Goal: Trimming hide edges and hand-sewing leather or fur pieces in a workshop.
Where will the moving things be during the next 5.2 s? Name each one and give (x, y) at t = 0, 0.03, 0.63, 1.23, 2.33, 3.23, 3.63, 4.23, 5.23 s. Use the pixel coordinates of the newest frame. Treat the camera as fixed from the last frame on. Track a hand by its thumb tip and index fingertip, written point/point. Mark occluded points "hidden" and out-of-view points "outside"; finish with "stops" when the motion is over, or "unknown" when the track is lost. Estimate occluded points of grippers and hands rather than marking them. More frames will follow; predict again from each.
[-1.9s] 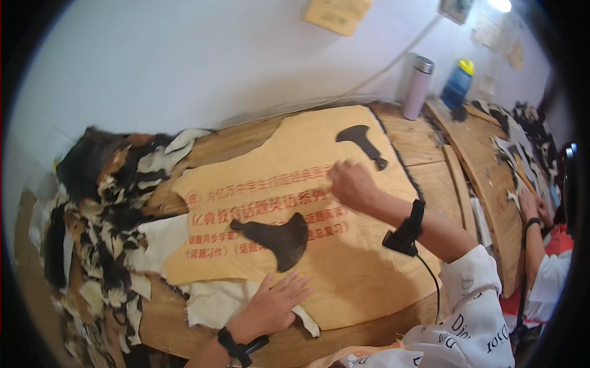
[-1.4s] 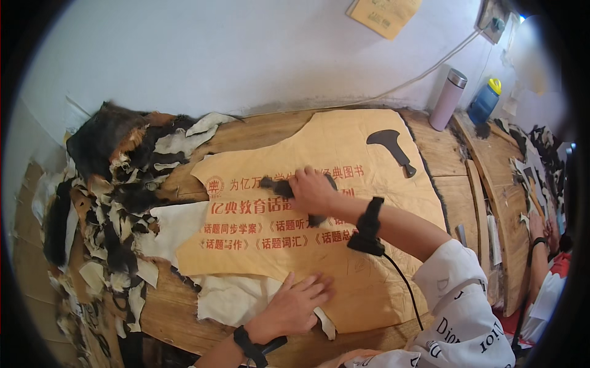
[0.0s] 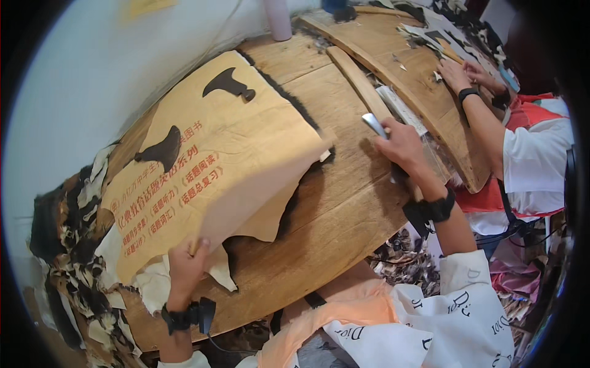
yellow pattern sheet with white back: (207, 156) (208, 158) (208, 167) (198, 169) (220, 148) (208, 147) stops
silver leather knife: (376, 126) (380, 127) (392, 121) (290, 130) (334, 122) (287, 91) (313, 91) (338, 43) (312, 134)
long curved wooden slat: (369, 97) (369, 97) (347, 77) (232, 144) (278, 116) (277, 110) (266, 112) (288, 102) (288, 102)
cream hide with black fur: (207, 262) (207, 262) (207, 262) (207, 262) (207, 262) (207, 262) (207, 262) (207, 262) (216, 232)
left hand: (208, 246)/(208, 243) (205, 242)/(206, 240) (218, 226)/(217, 223) (207, 229)/(199, 231) (192, 123)/(188, 112) (277, 144)/(277, 124) (279, 143)/(278, 122) (326, 195)/(307, 160) (325, 183)/(323, 181)
right hand: (375, 140)/(379, 129) (379, 140)/(383, 128) (392, 135)/(391, 109) (307, 134)/(280, 122) (347, 129)/(330, 114) (291, 101)/(300, 101) (316, 101)/(320, 100) (331, 25)/(315, 38) (312, 157)/(304, 160)

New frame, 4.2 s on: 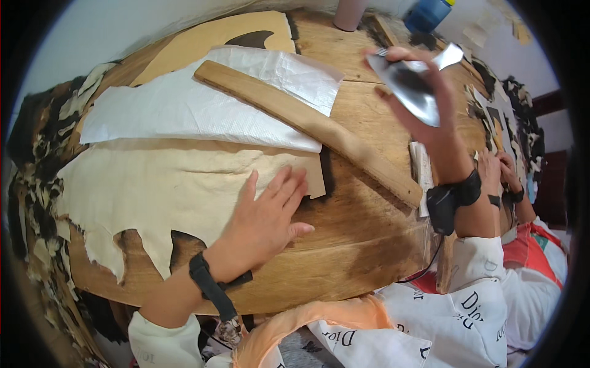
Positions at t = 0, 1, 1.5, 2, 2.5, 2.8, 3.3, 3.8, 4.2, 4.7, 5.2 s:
silver leather knife: (417, 81) (319, 161) (340, 172) (296, 168) (260, 120) (270, 106) (312, 105) (312, 109) (312, 110) (315, 115) (307, 113)
long curved wooden slat: (315, 126) (315, 126) (315, 126) (315, 126) (315, 126) (254, 92) (287, 90) (288, 92) (287, 93) (295, 97) (285, 96)
cream hide with black fur: (180, 193) (195, 190) (189, 192) (188, 188) (173, 193) (158, 189) (158, 186) (167, 188) (159, 189) (160, 194) (164, 195)
left hand: (304, 229)/(302, 182) (308, 214)/(308, 212) (309, 217)/(311, 208) (310, 215)/(311, 204) (162, 221)/(163, 218) (77, 201)/(79, 201) (88, 157)/(89, 149) (94, 157)/(94, 158) (94, 169)/(90, 159) (92, 174)/(86, 161) (88, 175)/(82, 161)
right hand: (420, 55)/(392, 56) (309, 185)/(299, 182) (322, 195)/(312, 192) (288, 188)/(280, 185) (266, 142)/(258, 135) (280, 124)/(276, 109) (316, 121)/(312, 94) (318, 126)/(310, 97) (318, 126)/(309, 97) (326, 131)/(309, 102) (317, 129)/(300, 100)

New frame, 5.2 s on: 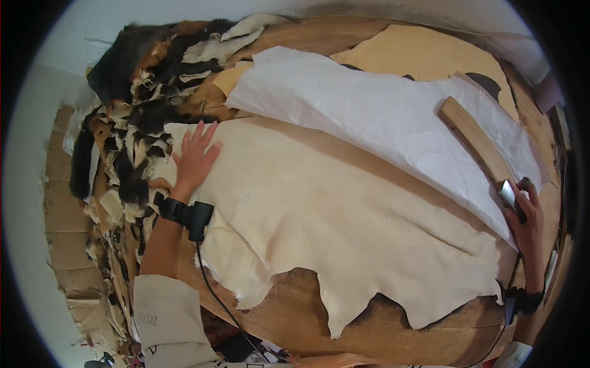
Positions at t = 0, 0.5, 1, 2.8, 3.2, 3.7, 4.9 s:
silver leather knife: (512, 199) (508, 202) (495, 197) (500, 247) (489, 254) (457, 220) (409, 185)
cream hide with black fur: (323, 207) (323, 202) (346, 217) (357, 227) (356, 231) (352, 239) (324, 225)
left hand: (222, 147)/(216, 126) (208, 151)/(201, 132) (255, 233)/(245, 200) (457, 287)/(465, 277) (466, 287)/(468, 280) (472, 311)/(474, 302) (421, 288)/(430, 272)
right hand: (512, 217)/(513, 184) (504, 216)/(507, 187) (495, 211)/(497, 183) (483, 272)/(479, 266) (472, 269)/(470, 263) (443, 244)/(440, 235) (398, 212)/(393, 201)

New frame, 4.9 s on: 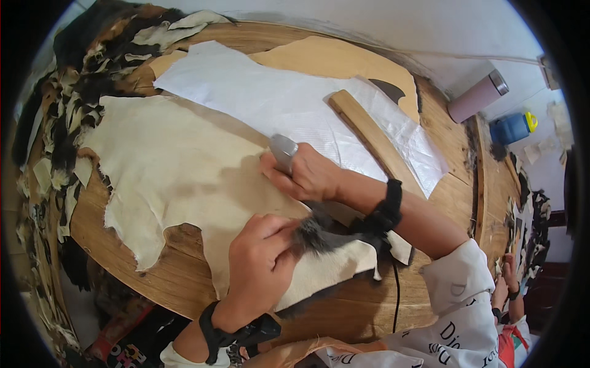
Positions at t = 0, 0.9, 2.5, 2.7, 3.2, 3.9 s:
silver leather knife: (284, 155) (226, 145) (278, 146) (254, 138) (212, 108) (219, 99)
cream hide with black fur: (203, 179) (234, 199) (182, 170) (168, 158) (141, 157) (157, 157)
left hand: (296, 245)/(302, 228) (264, 227)/(248, 183) (254, 195)/(257, 184) (236, 186)/(241, 179) (200, 192)/(206, 173) (215, 162)/(205, 149)
right hand: (272, 177)/(270, 169) (236, 166)/(238, 162) (256, 166)/(250, 162) (240, 158)/(233, 152) (195, 128)/(190, 126) (201, 122)/(198, 120)

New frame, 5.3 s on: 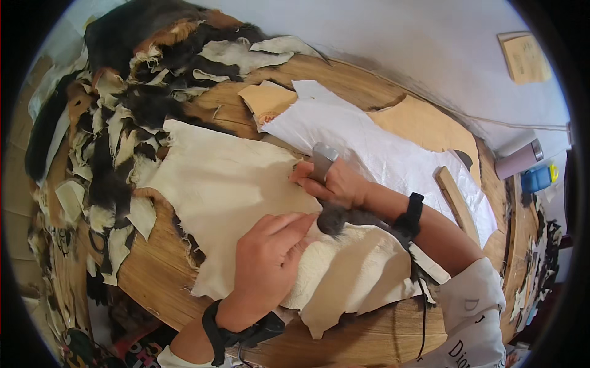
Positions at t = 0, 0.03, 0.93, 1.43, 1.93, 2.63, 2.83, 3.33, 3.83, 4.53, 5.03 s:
silver leather knife: (322, 164) (321, 164) (258, 127) (243, 116) (232, 111) (240, 108) (266, 90) (384, 252) (419, 269) (417, 164) (363, 241)
cream hide with black fur: (267, 216) (263, 216) (223, 197) (190, 224) (146, 185) (122, 201) (131, 211) (253, 273) (300, 260) (371, 288) (366, 277)
left hand: (306, 238)/(310, 215) (306, 237)/(310, 214) (242, 254)/(252, 227) (111, 183)/(114, 168) (69, 138)/(83, 125) (49, 165)/(56, 153) (55, 188)/(64, 180) (341, 299)/(345, 268) (230, 187)/(223, 156) (301, 354)/(300, 338) (272, 338)/(285, 335)
right hand: (301, 184)/(296, 177) (301, 184)/(295, 177) (249, 148)/(248, 146) (234, 140)/(238, 138) (221, 136)/(241, 140) (217, 127)/(247, 138) (232, 112)/(247, 126) (369, 288)/(367, 254) (407, 283)/(415, 280) (411, 181)/(424, 157) (354, 250)/(362, 229)

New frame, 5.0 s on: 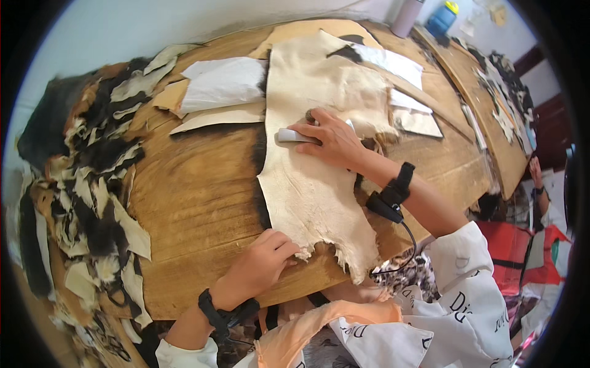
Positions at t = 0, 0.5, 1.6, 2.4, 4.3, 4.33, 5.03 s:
silver leather knife: (302, 136) (300, 138) (330, 200) (312, 226) (315, 223) (319, 222) (313, 210)
cream hide with black fur: (318, 152) (314, 161) (315, 154) (315, 164) stops
left hand: (291, 264)/(297, 251) (283, 277)/(285, 265) (249, 198)/(246, 176) (271, 220)/(276, 207) (260, 222)/(262, 221) (260, 225)/(261, 223) (269, 224)/(269, 219)
right hand: (301, 148)/(295, 128) (299, 149)/(293, 131) (305, 197)/(296, 198) (294, 234)/(292, 231) (292, 230)/(288, 227) (293, 231)/(289, 228) (289, 214)/(285, 214)

